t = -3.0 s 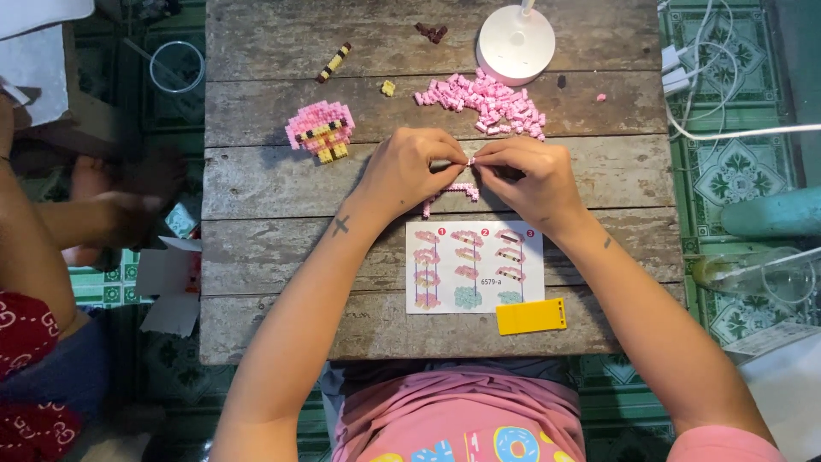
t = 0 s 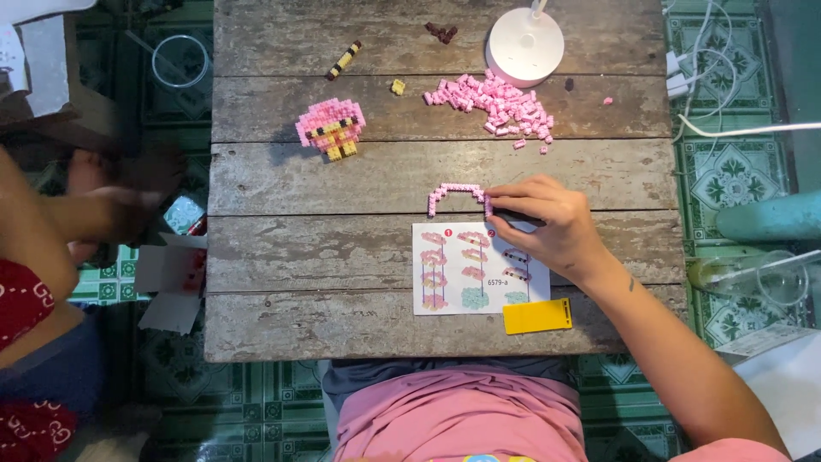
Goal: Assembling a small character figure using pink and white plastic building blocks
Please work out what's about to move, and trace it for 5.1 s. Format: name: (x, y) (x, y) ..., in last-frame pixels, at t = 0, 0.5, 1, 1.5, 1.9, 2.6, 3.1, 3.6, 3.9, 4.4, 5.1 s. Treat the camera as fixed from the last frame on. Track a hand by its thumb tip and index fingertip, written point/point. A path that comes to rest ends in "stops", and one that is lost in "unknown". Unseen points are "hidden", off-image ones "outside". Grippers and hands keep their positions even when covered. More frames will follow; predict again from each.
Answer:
right hand: (491, 214)/(486, 203) (487, 217)/(482, 207) (480, 221)/(482, 209) (482, 217)/(481, 206) (484, 214)/(480, 201) (487, 216)/(481, 203) (486, 215)/(481, 202) (485, 215)/(481, 204) (486, 215)/(479, 203) (486, 212)/(480, 207) (360, 63)/(359, 66)

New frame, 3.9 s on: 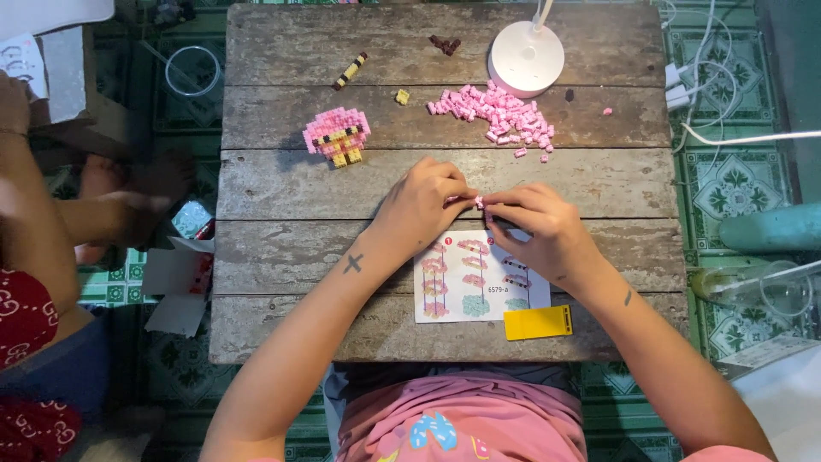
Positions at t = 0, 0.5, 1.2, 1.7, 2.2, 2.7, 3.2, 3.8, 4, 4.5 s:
pink block arch: (477, 201) (479, 200) (462, 199) (467, 197) (478, 188) (469, 185) (467, 186) (479, 187) stops
yellow and black block strip: (350, 69) (350, 69) (362, 78) (507, 176) (515, 180) hidden hidden (478, 205) stops
left hand: (473, 201)/(469, 199) (475, 202)/(471, 198) (436, 186)/(452, 183) (440, 224)/(448, 202) (452, 213)/(452, 195) (452, 211)/(451, 201) stops
right hand: (491, 220)/(484, 209) (491, 218)/(486, 213) (370, 73)/(369, 76) (512, 185)/(506, 178) (517, 187)/(511, 180) (477, 207)/(469, 204) (476, 209)/(469, 206) (522, 198)/(505, 195) (521, 205)/(510, 203) (522, 212)/(506, 206)

